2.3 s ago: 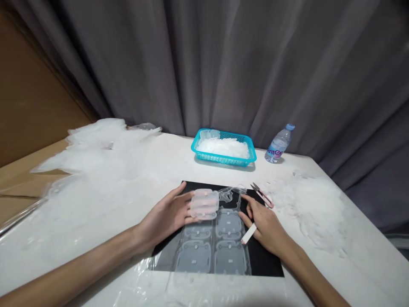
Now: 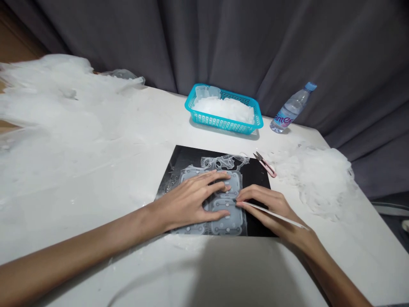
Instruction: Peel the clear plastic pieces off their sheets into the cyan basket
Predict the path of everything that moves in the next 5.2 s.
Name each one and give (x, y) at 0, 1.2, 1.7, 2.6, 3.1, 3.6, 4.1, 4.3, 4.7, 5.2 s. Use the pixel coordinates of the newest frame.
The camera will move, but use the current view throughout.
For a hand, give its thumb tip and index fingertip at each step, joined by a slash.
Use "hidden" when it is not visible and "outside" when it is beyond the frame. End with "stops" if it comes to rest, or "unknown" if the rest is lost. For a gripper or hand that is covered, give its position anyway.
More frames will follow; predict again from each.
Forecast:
clear plastic piece: (229, 185) (229, 184) (230, 185) (229, 180) (227, 186) (221, 188) (219, 184) (219, 184) (221, 185) (221, 190)
white craft knife: (272, 214) (274, 182) (255, 197) (257, 205) (258, 210) stops
left hand: (228, 214)/(231, 191) (225, 210)/(228, 165) (219, 190)/(227, 183) (221, 183)/(223, 182) (225, 180)/(223, 184) (221, 181)/(213, 181) (221, 178)/(205, 168) (222, 177)/(205, 170) (223, 180)/(208, 172) (224, 184)/(209, 174)
right hand: (241, 204)/(236, 206) (249, 169)/(244, 172) (254, 179)/(242, 169) (234, 191)/(234, 184) (237, 182)/(235, 185) (234, 187)/(240, 182) (235, 186)/(241, 170) (235, 188)/(239, 169) (236, 188)/(234, 173) (244, 178)/(237, 170)

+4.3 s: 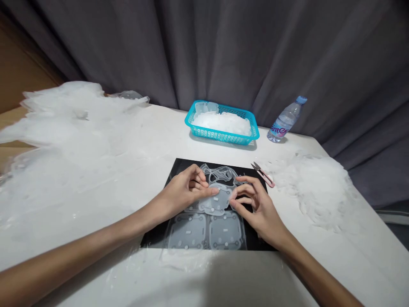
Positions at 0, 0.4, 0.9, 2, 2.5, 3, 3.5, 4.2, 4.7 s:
clear plastic piece: (216, 199) (219, 199) (219, 204) stops
left hand: (221, 190)/(205, 183) (222, 193)/(208, 184) (223, 196)/(208, 186) (220, 200)/(209, 192) (221, 201)/(210, 193) (220, 200)/(209, 192) (223, 200)/(207, 194) (223, 203)/(218, 194) (226, 201)/(222, 196)
right hand: (234, 200)/(237, 182) (235, 201)/(233, 185) (243, 190)/(236, 182) (216, 189)/(216, 182) (214, 194)/(211, 186) (207, 189)/(208, 189) (211, 182)/(207, 180) (223, 189)/(220, 196) (225, 194)/(227, 196)

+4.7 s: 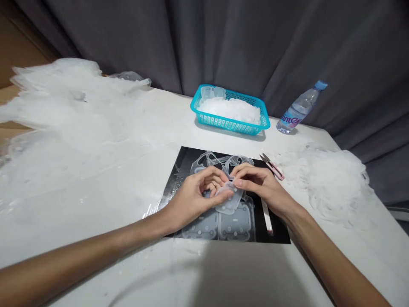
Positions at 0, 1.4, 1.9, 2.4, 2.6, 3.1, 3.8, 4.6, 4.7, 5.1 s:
clear plastic piece: (229, 197) (223, 188) (218, 195) (214, 188) (217, 189) (214, 190) (214, 195) (213, 193) (214, 195) (215, 198)
pink thread snips: (272, 166) (272, 166) (272, 166) (272, 166) (272, 166) (275, 159) (274, 150) (244, 182) (245, 183) (245, 186)
clear molded plastic sheet: (218, 211) (226, 203) stops
left hand: (235, 192)/(229, 186) (229, 178)/(224, 180) (230, 187)/(230, 189) (231, 192)/(231, 194) (231, 192)/(232, 195) (230, 195)/(231, 198) (228, 198)/(235, 197) (225, 199)/(235, 192) (225, 200)/(236, 194) (225, 203)/(235, 195)
right hand: (234, 184)/(235, 186) (239, 187)/(241, 173) (234, 189)/(232, 186) (237, 190)/(234, 190) (267, 161)/(272, 156) (277, 162)/(273, 163) (282, 151)/(275, 159) (252, 193)/(238, 182) (252, 196)/(237, 182) (251, 197)/(237, 182)

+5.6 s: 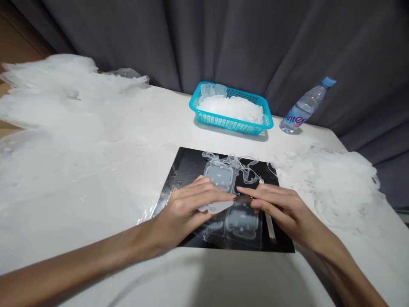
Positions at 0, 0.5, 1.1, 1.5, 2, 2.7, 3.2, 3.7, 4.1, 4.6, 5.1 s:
clear plastic piece: (216, 206) (216, 205) (217, 203) (216, 203) (217, 203) (216, 198) (217, 193) (215, 182) (216, 184) stops
white craft knife: (268, 218) (268, 218) (268, 218) (268, 218) (268, 218) (268, 218) (268, 218) (268, 218) (268, 218) (268, 218) (265, 210)
pink thread snips: (247, 200) (247, 199) (247, 199) (248, 197) (262, 193) (283, 179) (279, 164) (278, 167) stops
left hand: (222, 211)/(236, 202) (223, 211)/(236, 201) (224, 207)/(237, 201) (224, 207)/(237, 201) (225, 207)/(238, 202) (228, 206)/(225, 187) (232, 189)/(233, 196) (201, 151)/(232, 169) (184, 147)/(232, 167) (187, 150)/(237, 167) (209, 166)/(237, 170)
right hand: (254, 202)/(237, 191) (254, 203)/(238, 190) (255, 202)/(238, 190) (255, 202)/(238, 191) (259, 195)/(243, 189) (250, 179)/(249, 187) (274, 164)/(271, 164) (273, 165)/(271, 163) (273, 169)/(273, 165) (261, 179)/(254, 175) (268, 181)/(252, 167)

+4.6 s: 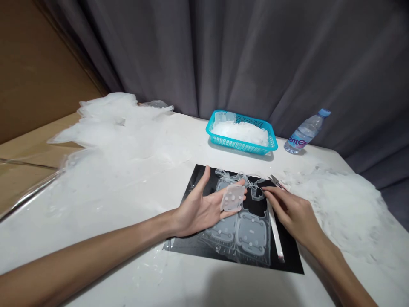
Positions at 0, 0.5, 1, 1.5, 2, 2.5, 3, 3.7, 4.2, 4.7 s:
clear plastic piece: (233, 198) (233, 198) (233, 196) (233, 195) (233, 195) (234, 197) (238, 201) (239, 204) (261, 187) (372, 189)
white craft knife: (275, 229) (274, 223) (274, 220) (274, 220) (282, 230) (288, 222) hidden hidden hidden (290, 220)
left hand: (209, 166)/(248, 182) (225, 180)/(248, 185) (221, 171)/(247, 181) (215, 165)/(248, 184) (214, 165)/(248, 185) (215, 165)/(249, 187) (229, 185)/(252, 189) (232, 201)/(254, 193) (239, 202)/(252, 193) (228, 223)/(233, 179)
right hand: (270, 195)/(263, 191) (277, 197)/(261, 183) (287, 203)/(266, 192) (273, 193)/(266, 181) (274, 208)/(269, 189) (280, 203)/(275, 190) (255, 202)/(253, 198) (255, 206)/(258, 196) (276, 190)/(282, 179) (362, 174)/(369, 174)

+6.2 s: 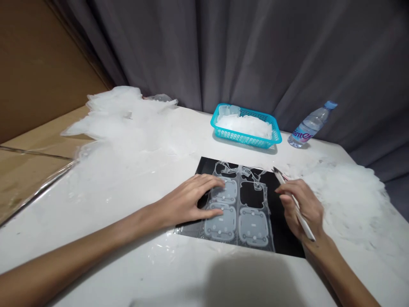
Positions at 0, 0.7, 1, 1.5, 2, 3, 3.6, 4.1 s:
white craft knife: (295, 206) (260, 216) (259, 218) (255, 225) (260, 223) (258, 224) (254, 228) (250, 230)
left hand: (223, 212)/(226, 189) (230, 219)/(228, 188) (230, 221)/(230, 189) (231, 222)/(230, 190) (229, 223)/(230, 189) (229, 222)/(231, 188) (229, 222)/(231, 189) (230, 217)/(228, 185)
right hand: (281, 197)/(274, 189) (234, 209)/(233, 212) (233, 210)/(230, 213) (233, 212)/(227, 213) (237, 214)/(232, 214) (235, 213)/(233, 212) (233, 211)/(230, 213) (230, 210)/(225, 204)

